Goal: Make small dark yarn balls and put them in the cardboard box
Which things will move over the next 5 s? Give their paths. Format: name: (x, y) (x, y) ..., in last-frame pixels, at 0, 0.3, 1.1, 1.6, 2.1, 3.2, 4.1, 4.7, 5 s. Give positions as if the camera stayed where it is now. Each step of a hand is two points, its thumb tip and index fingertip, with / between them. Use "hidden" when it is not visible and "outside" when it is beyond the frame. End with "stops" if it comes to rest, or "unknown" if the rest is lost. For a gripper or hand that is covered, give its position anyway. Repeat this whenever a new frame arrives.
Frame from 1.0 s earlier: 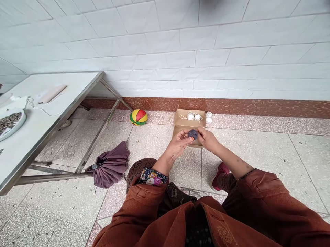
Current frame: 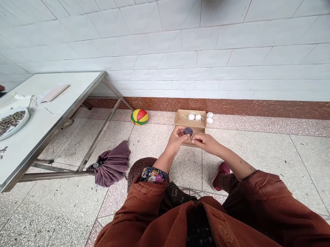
small dark yarn ball: (188, 132) (196, 139) (197, 138) (190, 132) (190, 130) (194, 136) (196, 138) (191, 131) (195, 138)
left hand: (191, 135)/(185, 130) (198, 144)/(194, 137) (199, 144)/(195, 136) (193, 136)/(186, 129) (192, 135)/(186, 127) (197, 140)/(192, 128) (197, 143)/(196, 130) (192, 134)/(190, 128) (199, 143)/(197, 134)
right hand: (192, 142)/(193, 144) (196, 133)/(196, 136) (197, 131)/(197, 134) (191, 142)/(192, 146) (194, 136)/(194, 139) (196, 133)/(196, 135) (198, 130)/(198, 133) (195, 139)/(193, 141) (198, 133)/(197, 136)

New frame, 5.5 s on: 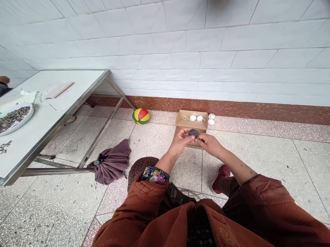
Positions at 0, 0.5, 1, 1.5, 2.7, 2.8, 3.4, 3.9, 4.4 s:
small dark yarn ball: (193, 133) (198, 139) (196, 136) (197, 133) (198, 149) (194, 145) (180, 146) (185, 143) (194, 166)
left hand: (195, 137)/(192, 131) (199, 143)/(197, 136) (200, 142)/(196, 135) (201, 139)/(197, 132) (197, 153)/(197, 145) (193, 149)/(192, 143) (182, 148)/(180, 145) (188, 149)/(182, 141) (196, 174)/(191, 159)
right hand: (195, 140)/(194, 143) (200, 132)/(200, 135) (200, 137)/(198, 139) (200, 138)/(199, 142) (204, 138)/(204, 142) (200, 143)/(202, 147) (181, 143)/(183, 146) (185, 159)/(186, 161) (198, 152)/(197, 155)

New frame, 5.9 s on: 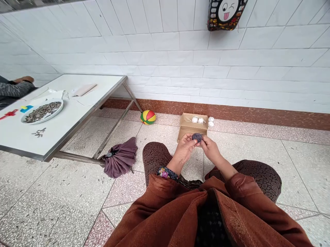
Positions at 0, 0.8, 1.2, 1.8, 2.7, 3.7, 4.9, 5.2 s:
small dark yarn ball: (197, 138) (199, 139) (200, 143) (198, 141) (199, 141) (201, 148) (199, 146) (203, 151)
left hand: (198, 140)/(194, 136) (200, 144)/(195, 136) (203, 149)/(199, 140) (203, 145)/(196, 139) (202, 145)/(198, 138) (205, 154)/(200, 145) (201, 152)/(196, 142) (205, 158)/(201, 148)
right hand: (200, 140)/(197, 141) (200, 146)/(198, 149) (204, 138)/(204, 141) (202, 150)/(200, 152) (203, 151)/(201, 153) (203, 145)/(200, 147) (201, 156)/(202, 161) (203, 143)/(204, 146)

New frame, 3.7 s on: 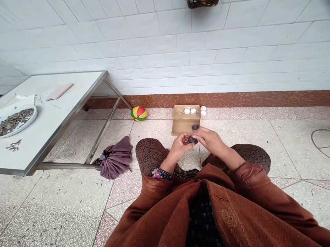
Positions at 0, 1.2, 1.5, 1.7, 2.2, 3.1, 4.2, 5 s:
small dark yarn ball: (192, 139) (190, 138) (195, 142) (190, 137) (191, 136) (184, 110) (187, 113) (186, 113)
left hand: (196, 144)/(191, 137) (193, 143)/(187, 134) (197, 149)/(192, 139) (191, 142)/(186, 134) (193, 141)/(188, 133) (185, 113)/(180, 108) (190, 117)/(185, 108) (190, 116)/(185, 111)
right hand: (193, 137)/(191, 138) (193, 148)/(194, 152) (194, 134)/(195, 137) (192, 137)/(193, 141) (192, 127)/(192, 131) (186, 114)/(187, 117) (190, 113)/(189, 115) (188, 121)/(187, 123)

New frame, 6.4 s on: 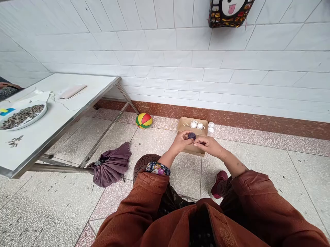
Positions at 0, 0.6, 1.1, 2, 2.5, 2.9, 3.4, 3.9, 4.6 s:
small dark yarn ball: (191, 137) (191, 133) (193, 136) (197, 142) (189, 135) (197, 141) (190, 135) (197, 141) (191, 136)
right hand: (195, 144)/(194, 145) (196, 138)/(196, 141) (197, 134)/(198, 137) (198, 134)/(197, 136) (194, 142)/(194, 145) (196, 134)/(197, 138) (193, 141)/(193, 143) (196, 135)/(197, 137) (195, 139)/(195, 141)

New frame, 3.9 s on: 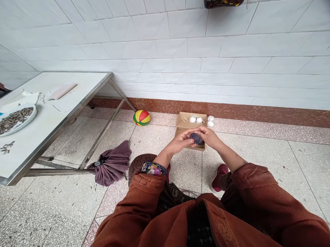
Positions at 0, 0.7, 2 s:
small dark yarn ball: (195, 138) (189, 133) (188, 134)
left hand: (194, 141)/(197, 130) (191, 136)/(190, 131) (193, 139)/(188, 132)

